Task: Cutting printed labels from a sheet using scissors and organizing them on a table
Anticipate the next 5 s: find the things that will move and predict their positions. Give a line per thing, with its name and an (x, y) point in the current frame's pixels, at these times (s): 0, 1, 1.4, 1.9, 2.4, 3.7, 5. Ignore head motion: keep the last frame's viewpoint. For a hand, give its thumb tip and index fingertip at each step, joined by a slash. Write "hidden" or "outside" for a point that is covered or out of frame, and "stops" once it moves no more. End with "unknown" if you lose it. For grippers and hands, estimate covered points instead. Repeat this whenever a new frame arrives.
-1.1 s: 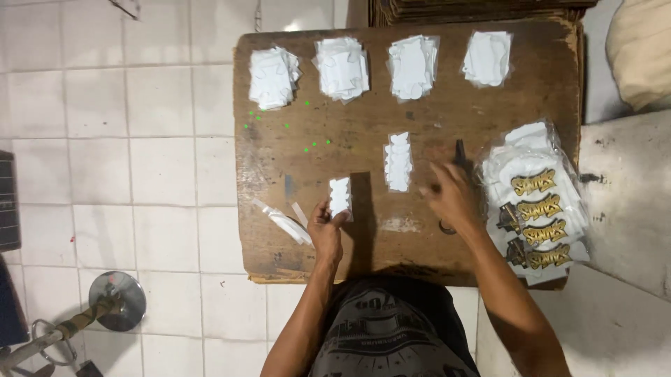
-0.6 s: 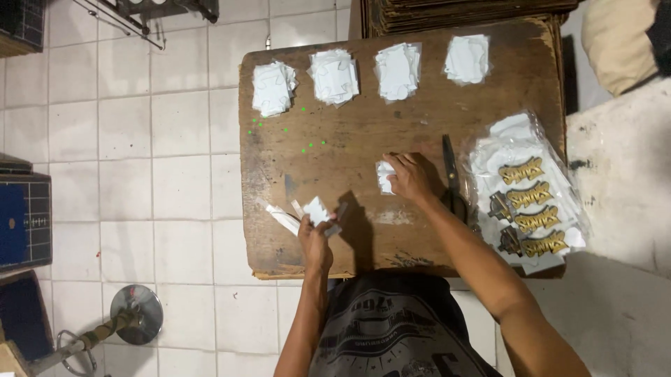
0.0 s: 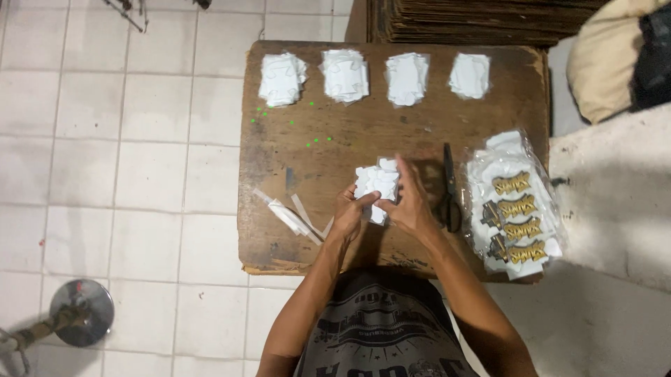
bunch of white cut labels: (374, 183) (297, 168) (286, 153) (291, 130) (300, 131) (338, 121) (283, 75)
white cut label: (384, 193) (295, 72) hidden hidden hidden hidden hidden
left hand: (384, 193)/(376, 185) (310, 171)/(295, 163) (300, 162)/(283, 158) (303, 128)/(291, 128) (315, 129)/(301, 128) (342, 123)/(344, 122) (288, 94)/(282, 91)
right hand: (377, 204)/(398, 157) (306, 94)/(306, 95) (305, 107)/(311, 104) (333, 128)/(333, 124) (315, 135)/(320, 129) (467, 86)/(473, 79) (333, 122)/(338, 117)

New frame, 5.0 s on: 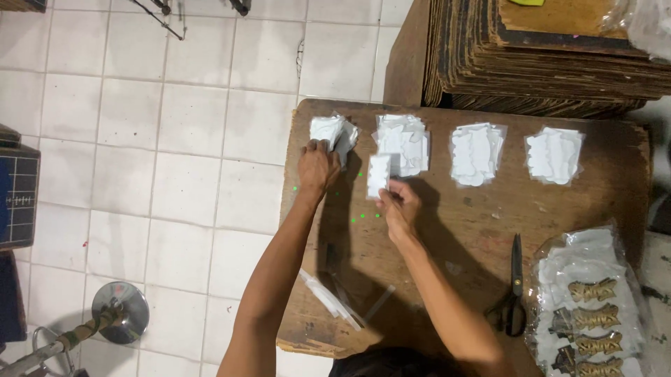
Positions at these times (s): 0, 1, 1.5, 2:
left hand: (334, 154)/(327, 147) (380, 192)/(358, 166) unknown
right hand: (381, 190)/(388, 183) (472, 292)/(476, 278) outside (600, 369)/(628, 371)

